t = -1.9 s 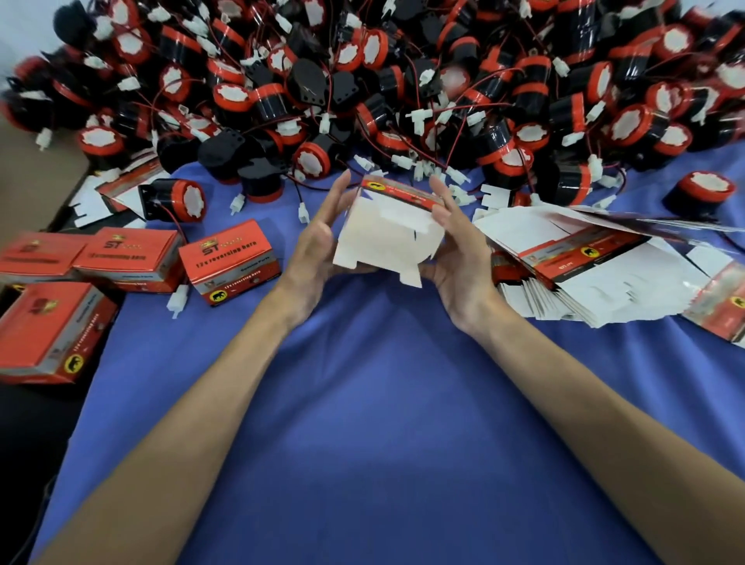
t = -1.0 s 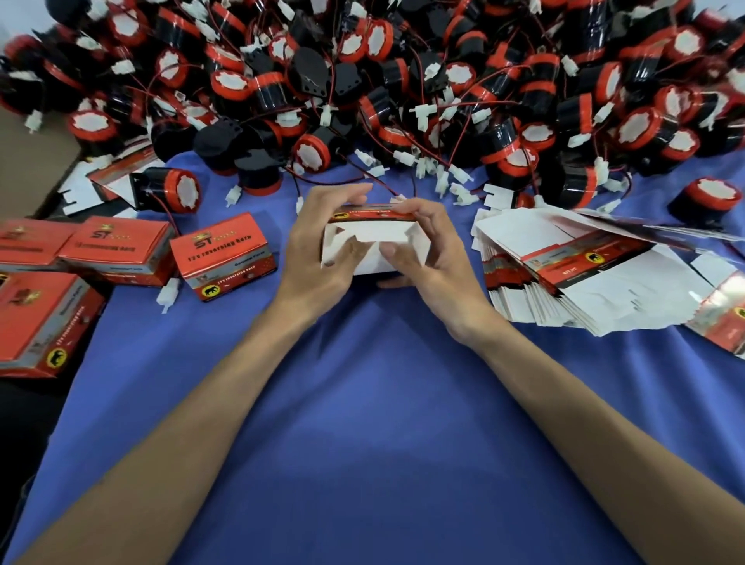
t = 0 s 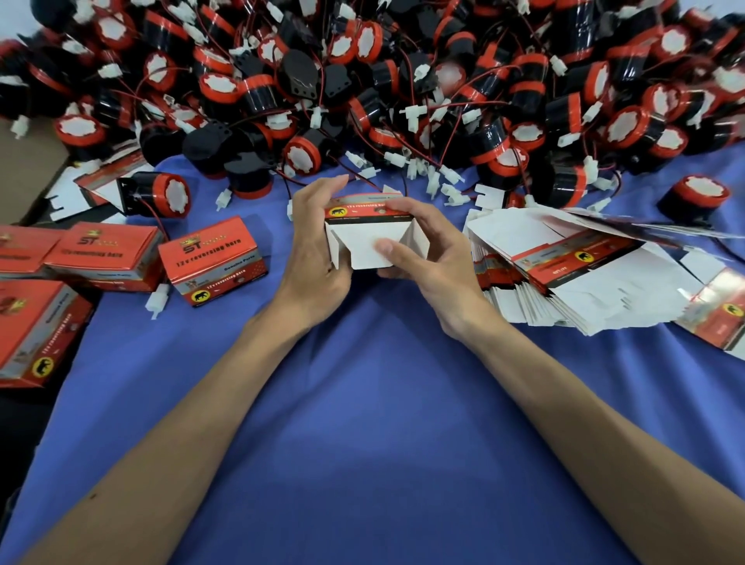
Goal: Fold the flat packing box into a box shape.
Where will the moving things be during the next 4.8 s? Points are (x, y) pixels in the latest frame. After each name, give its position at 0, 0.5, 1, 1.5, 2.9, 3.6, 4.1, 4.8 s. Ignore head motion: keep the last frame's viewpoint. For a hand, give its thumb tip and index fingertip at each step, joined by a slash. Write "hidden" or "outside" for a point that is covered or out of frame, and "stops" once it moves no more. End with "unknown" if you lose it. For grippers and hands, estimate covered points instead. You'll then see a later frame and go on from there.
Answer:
red and white cardboard packing box: (371, 233) (376, 228) (371, 225) (369, 227) (366, 226) (367, 230) (373, 231) (336, 218)
left hand: (357, 243)/(341, 187) (377, 236)/(346, 192) (342, 222)/(336, 173) (349, 230)/(341, 186) (353, 220)/(351, 195) (366, 223)/(360, 201) (362, 224)/(359, 199) (321, 197)/(322, 183)
right hand: (376, 239)/(386, 202) (386, 225)/(394, 196) (438, 195)/(399, 174) (412, 218)/(388, 189) (390, 231)/(394, 194) (385, 237)/(406, 176) (394, 228)/(403, 179) (366, 257)/(375, 223)

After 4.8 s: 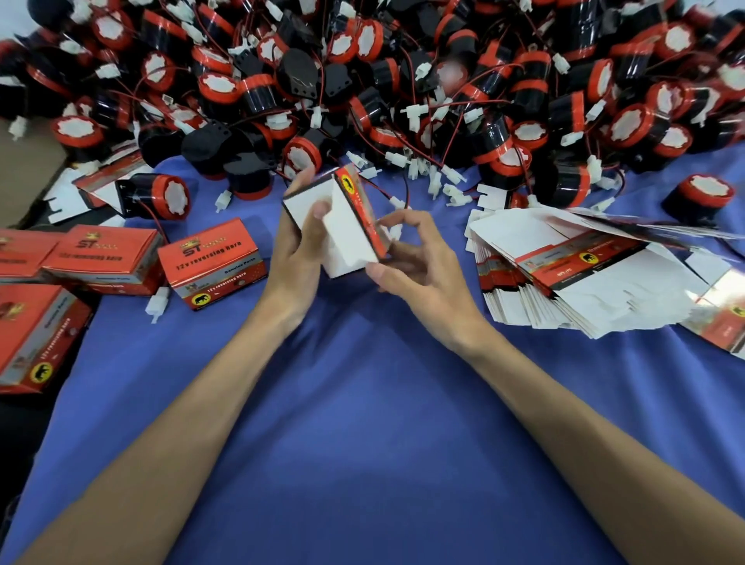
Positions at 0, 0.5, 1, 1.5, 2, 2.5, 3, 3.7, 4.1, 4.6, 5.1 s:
red and white cardboard packing box: (338, 220) (368, 219) (386, 223) (384, 224) (381, 189) (372, 188) (373, 188) (378, 192) (378, 193) (377, 191) (364, 184)
left hand: (322, 199)/(323, 184) (368, 223)/(347, 167) (387, 245)/(362, 173) (366, 235)/(363, 178) (357, 197)/(354, 152) (374, 195)/(343, 143) (370, 195)/(345, 147) (370, 202)/(355, 155) (362, 194)/(359, 150) (351, 185)/(354, 159) (327, 179)/(342, 203)
right hand: (368, 260)/(377, 225) (348, 267)/(377, 192) (377, 231)/(421, 183) (368, 225)/(419, 176) (380, 191)/(412, 155) (381, 184)/(383, 167) (381, 192)/(396, 159) (374, 188)/(397, 159) (380, 193)/(399, 162) (375, 193)/(404, 157) (356, 202)/(397, 157)

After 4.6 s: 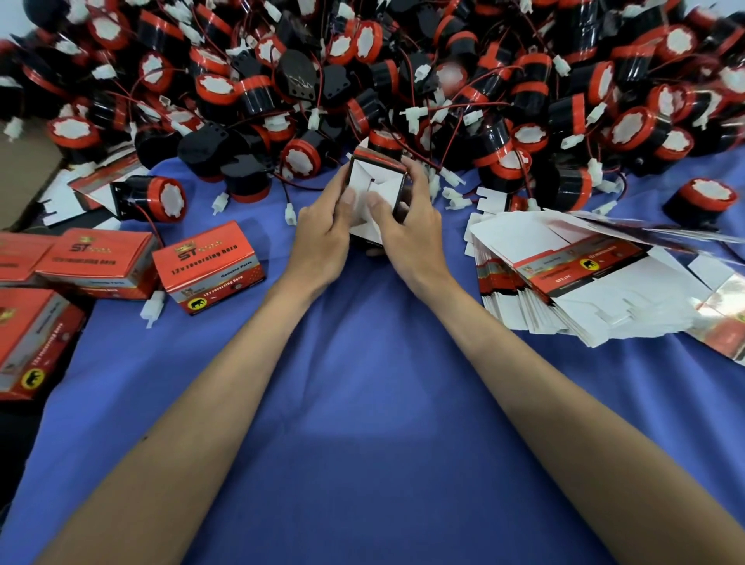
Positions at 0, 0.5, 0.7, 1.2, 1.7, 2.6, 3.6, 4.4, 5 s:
red and white cardboard packing box: (375, 195) (362, 187) (364, 188) (359, 188) (347, 203) (373, 190) (362, 196) (370, 196) (377, 194)
left hand: (349, 188)/(352, 161) (324, 182)/(339, 207) (325, 184)/(338, 210) (349, 189)/(314, 135) (345, 206)/(319, 153) (336, 181)/(364, 187) (349, 189)/(334, 161) (337, 177)/(358, 170) (359, 196)/(353, 203)
right hand: (373, 196)/(402, 160) (353, 205)/(395, 160) (355, 208)/(395, 163) (368, 206)/(391, 159) (354, 208)/(368, 168) (357, 224)/(367, 193) (355, 199)/(384, 166) (362, 202)/(372, 178) (372, 212)/(387, 188)

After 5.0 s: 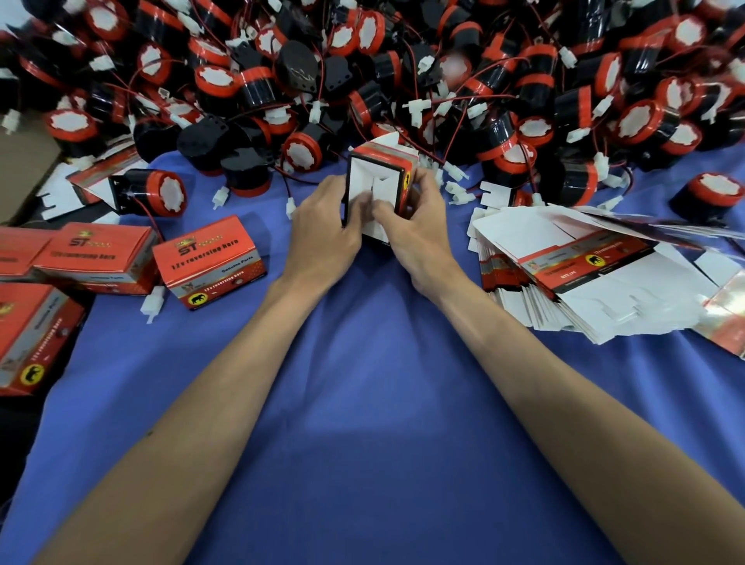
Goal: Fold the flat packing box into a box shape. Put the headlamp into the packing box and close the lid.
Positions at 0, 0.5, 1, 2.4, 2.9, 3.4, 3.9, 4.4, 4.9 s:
red and white cardboard packing box: (380, 189) (383, 187) (381, 188) (328, 198) (325, 195) (359, 202) (381, 213) stops
black and red headlamp with wire: (305, 148) (305, 148) (305, 148) hidden hidden (425, 186) (380, 189) (313, 166) (322, 152)
left hand: (361, 191)/(356, 197) (363, 185)/(360, 196) (350, 180)/(359, 197) (290, 210)/(298, 176) (299, 193)/(303, 170) (338, 198)/(337, 161) (388, 211)/(358, 149) (343, 185)/(291, 163) (344, 167)/(297, 147)
right hand: (374, 206)/(389, 182) (372, 195)/(381, 186) (373, 203)/(375, 185) (397, 202)/(398, 164) (394, 150)/(386, 169) (472, 79)/(474, 88) (432, 115)/(442, 111) (393, 107)/(381, 122) (356, 162)/(352, 151)

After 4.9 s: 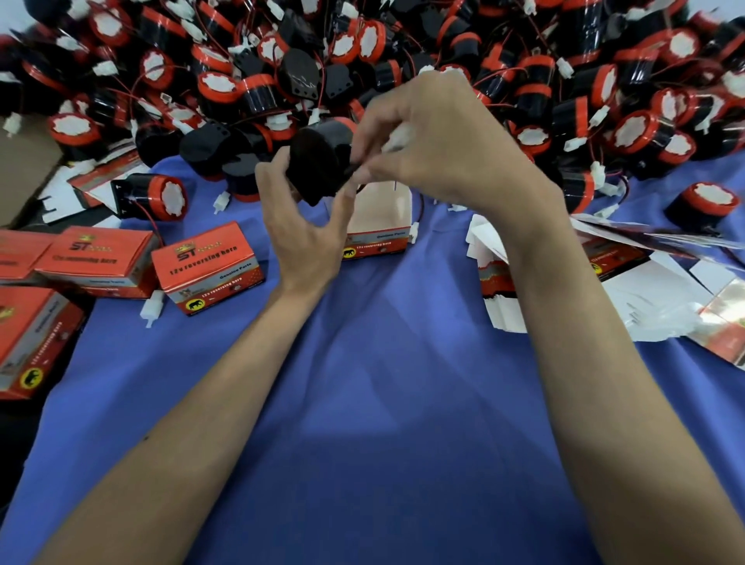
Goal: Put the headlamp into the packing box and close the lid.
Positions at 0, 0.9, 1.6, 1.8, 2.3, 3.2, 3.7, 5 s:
black and red headlamp with wire: (324, 160) (339, 170) (366, 172) (370, 179) (347, 165) (355, 124) (392, 158) (378, 166)
left hand: (345, 175)/(298, 154) (360, 191)/(307, 164) (349, 190)/(328, 161) (331, 193)/(334, 164) (355, 199)/(321, 154) (338, 108)/(381, 125) (404, 140)/(389, 163) (387, 209)/(349, 189)
right hand: (357, 170)/(354, 160) (341, 124)/(306, 110) (368, 138)/(343, 145) (376, 160)/(349, 152) (353, 125)/(336, 156) (409, 138)/(406, 146) (386, 113)/(386, 114) (358, 163)/(357, 139)

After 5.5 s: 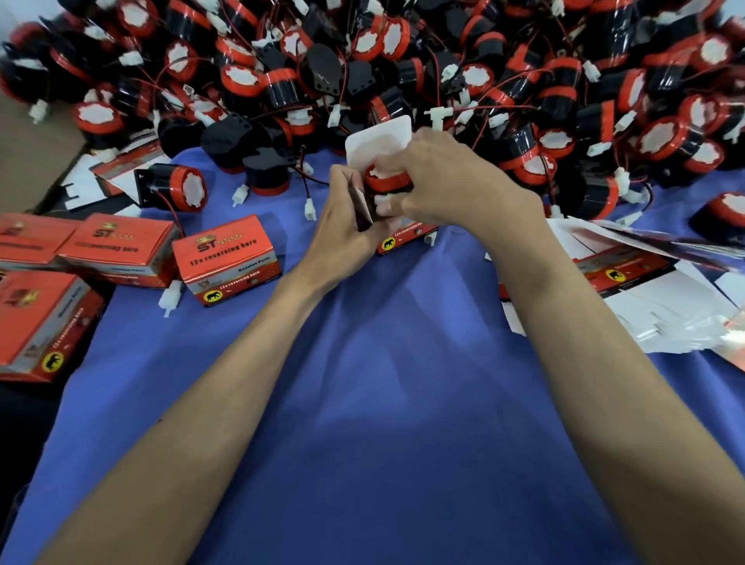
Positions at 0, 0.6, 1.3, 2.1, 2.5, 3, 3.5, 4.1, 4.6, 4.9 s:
black and red headlamp with wire: (388, 181) (388, 192) (392, 211) (388, 215) (390, 220) (386, 215) stops
left hand: (399, 219)/(362, 196) (378, 222)/(355, 198) (380, 186)/(365, 202) (385, 188)/(363, 197) (395, 192)/(360, 197) (395, 208)/(365, 196) (396, 204)/(365, 193) (392, 209)/(366, 194) (396, 210)/(369, 195) (403, 208)/(388, 188)
right hand: (377, 206)/(374, 175) (398, 201)/(377, 161) (391, 208)/(369, 187) (406, 207)/(400, 191) (415, 223)/(407, 221) (390, 215)/(389, 199) (407, 207)/(404, 189) (401, 206)/(410, 195) (410, 221)/(409, 200) (405, 226)/(424, 187)

